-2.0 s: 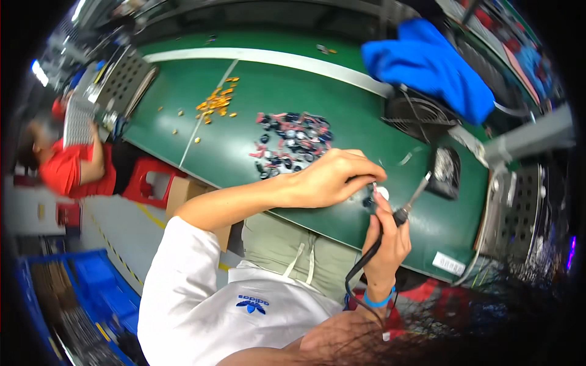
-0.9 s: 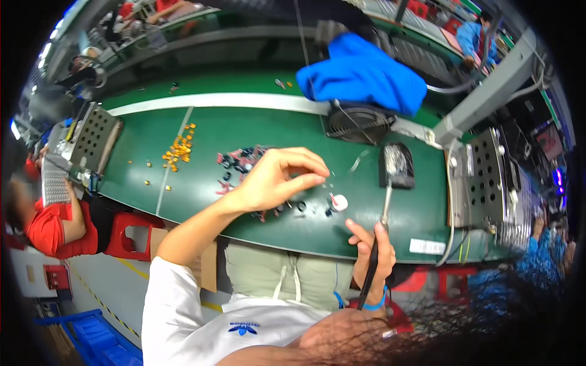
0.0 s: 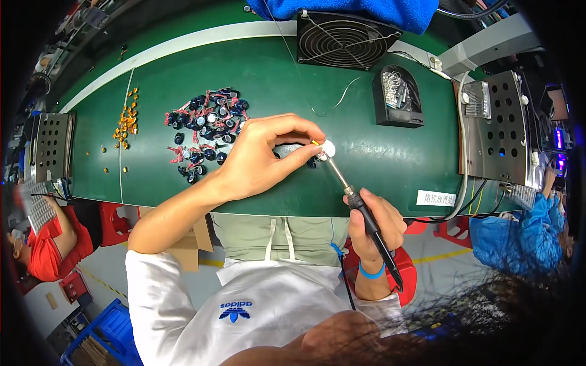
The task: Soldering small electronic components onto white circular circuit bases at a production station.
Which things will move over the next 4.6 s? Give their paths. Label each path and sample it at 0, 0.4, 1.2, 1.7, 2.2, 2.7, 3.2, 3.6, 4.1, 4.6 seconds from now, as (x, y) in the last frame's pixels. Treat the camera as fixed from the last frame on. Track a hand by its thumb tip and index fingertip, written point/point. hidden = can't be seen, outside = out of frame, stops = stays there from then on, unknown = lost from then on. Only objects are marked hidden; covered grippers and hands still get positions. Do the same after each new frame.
soldering iron: (358, 204) (357, 203) (358, 205) (357, 203) (357, 204) (374, 189) (381, 160) (375, 169) (376, 178) (369, 166)
small black speaker with red wires: (312, 163) (312, 163) (312, 163) (312, 163) (312, 163) (309, 163) (182, 36) (183, 2) stops
small black speaker with red wires: hidden hidden hidden hidden hidden hidden hidden hidden (212, 121) (316, 161)
small yellow component: (316, 143) (316, 142) (319, 143) (318, 142) (318, 145) (268, 87) (213, 34) (182, 9) stops
left hand: (310, 149)/(321, 137) (310, 149)/(321, 137) (309, 152)/(319, 136) (310, 151)/(321, 137) (310, 154)/(321, 140) (306, 152)/(317, 140) (182, 44)/(185, 32) (178, 110)/(179, 95) (204, 115)/(209, 112) (311, 146)/(311, 136)
right hand: (351, 208)/(363, 188) (351, 208)/(363, 186) (352, 210)/(364, 189) (351, 209)/(363, 188) (351, 212)/(363, 189) (367, 199)/(383, 174) (363, 165)/(377, 137) (354, 178)/(365, 150) (354, 183)/(368, 157) (335, 174)/(344, 166)

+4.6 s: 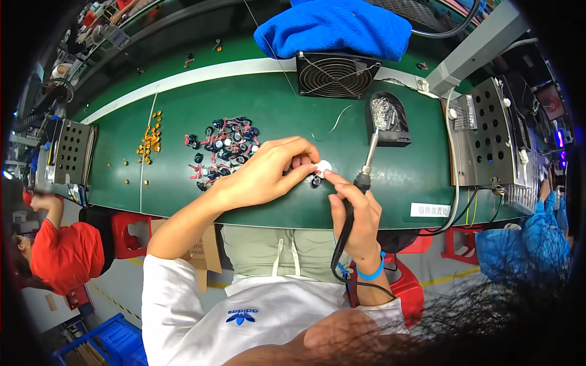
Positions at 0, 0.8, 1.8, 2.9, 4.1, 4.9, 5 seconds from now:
soldering iron: (362, 184) (359, 181) (363, 215) stops
left hand: (311, 168)/(312, 160) (163, 116)/(161, 105) (309, 166)/(317, 163) (309, 168)/(318, 163) (308, 172)/(314, 168) stops
right hand: (334, 193)/(339, 184) (329, 195)/(336, 182) (362, 219)/(368, 200) (354, 220)/(360, 203) stops

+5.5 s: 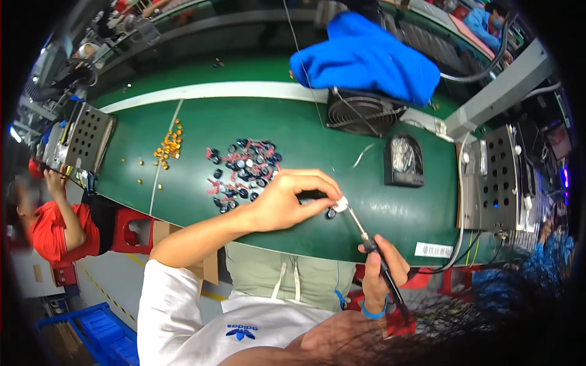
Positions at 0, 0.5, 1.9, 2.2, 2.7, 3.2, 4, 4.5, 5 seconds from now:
soldering iron: (371, 246) (402, 219) (372, 252) (366, 249) (365, 248) (366, 247) (367, 248) (363, 247) (369, 248)
thin solder wire: (357, 160) (357, 160) (320, 207) (327, 211) (328, 210) (329, 207) hidden hidden hidden
left hand: (330, 203)/(333, 199) (326, 205)/(332, 198) (312, 213)/(315, 211) (318, 216)/(317, 215) (319, 218)/(319, 215) (320, 216)/(321, 212) (326, 203)/(332, 194) stops
right hand: (369, 250)/(376, 234) (391, 227)/(405, 205) (365, 256)/(380, 240) (359, 252)/(372, 238) (356, 253)/(369, 236) (357, 253)/(370, 236) (359, 252)/(372, 236) (354, 250)/(368, 235) (360, 255)/(374, 235)

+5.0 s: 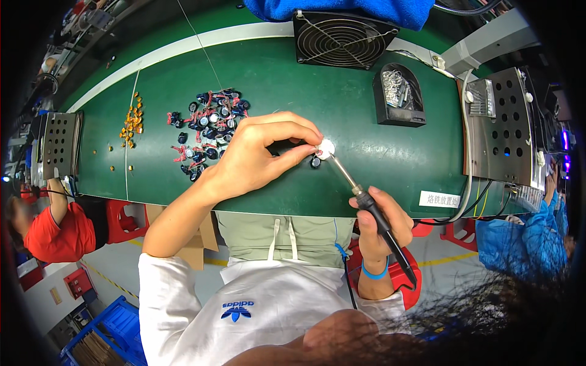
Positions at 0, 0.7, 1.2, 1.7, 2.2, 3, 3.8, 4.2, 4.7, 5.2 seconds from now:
soldering iron: (365, 201) (388, 164) (365, 168) (380, 174) (352, 168) (369, 166) (381, 173) (380, 174) (389, 182) (376, 202)
small black speaker with red wires: (315, 162) (185, 79) (157, 22) stops
small black speaker with red wires: hidden hidden hidden (268, 130) (317, 171) (310, 164) stops
small yellow component: hidden hidden hidden hidden hidden hidden hidden (144, 106) (284, 127) (313, 141)
left hand: (309, 150)/(315, 142) (180, 73)/(180, 63) (199, 104)/(200, 89) (263, 135)/(261, 124) (309, 168)/(313, 162) (136, 114)/(133, 104) (150, 103)/(146, 92) (147, 103)/(141, 92) (284, 130)/(290, 105) (309, 145)/(317, 128)
right hand: (355, 211)/(370, 185) (370, 173)/(389, 142) (344, 178)/(366, 146) (355, 183)/(360, 167) (328, 179)/(327, 173) (336, 177)/(344, 167) (344, 180)/(358, 171) (345, 180)/(358, 172) (360, 187)/(373, 173) (370, 223)/(383, 182)

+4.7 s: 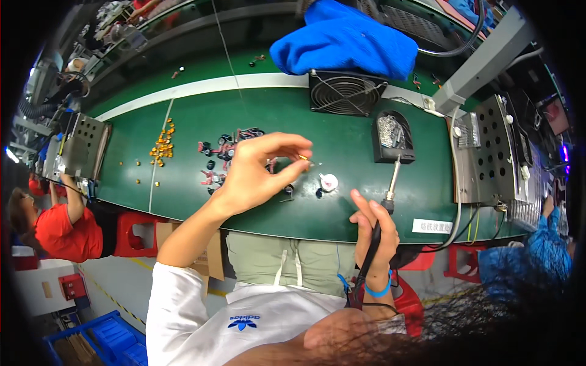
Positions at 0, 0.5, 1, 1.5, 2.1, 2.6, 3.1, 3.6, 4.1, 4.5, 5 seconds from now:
soldering iron: (385, 209) (374, 225) (361, 227) (359, 227) (365, 228) (361, 227) (360, 228) (385, 207) (385, 192) (371, 199) (373, 198)
small yellow component: (303, 158) (323, 173) (324, 177) (323, 177) (326, 177) (327, 179) (326, 180) (267, 112) (219, 63) stops
left hand: (302, 164)/(308, 145) (321, 178)/(328, 164) (322, 186)/(330, 171) (321, 186)/(331, 171) (322, 187)/(331, 172) (321, 188)/(333, 174) (321, 189)/(333, 174) (318, 185)/(328, 174) (212, 93)/(215, 82) (240, 133)/(242, 120) (290, 187)/(301, 181)
right hand: (362, 214)/(372, 200) (369, 241)/(381, 209) (357, 232)/(367, 214) (356, 233)/(366, 213) (361, 234)/(370, 215) (358, 234)/(366, 214) (356, 236)/(366, 216) (372, 215)/(389, 194) (368, 202)/(385, 177) (357, 206)/(366, 182) (356, 207)/(367, 184)

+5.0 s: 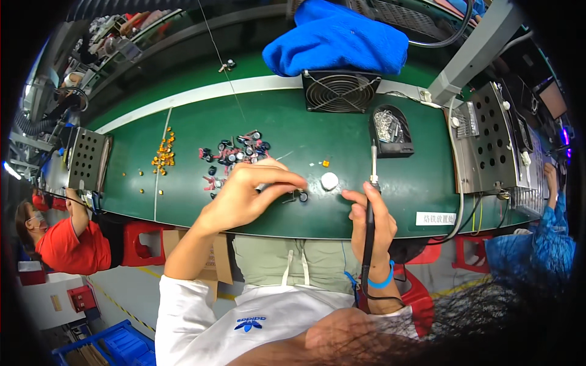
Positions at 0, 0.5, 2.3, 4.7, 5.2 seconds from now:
soldering iron: (373, 194) (354, 191) hidden (398, 175) (373, 190)
small black speaker with red wires: (302, 195) (325, 193) (322, 196) (313, 174) (202, 69)
left hand: (289, 187)/(300, 181) (318, 172)/(327, 160) (318, 183)/(325, 176) (289, 173)/(292, 163) (196, 140)/(198, 123)
right hand: (356, 204)/(365, 180) (340, 204)/(338, 195) unknown

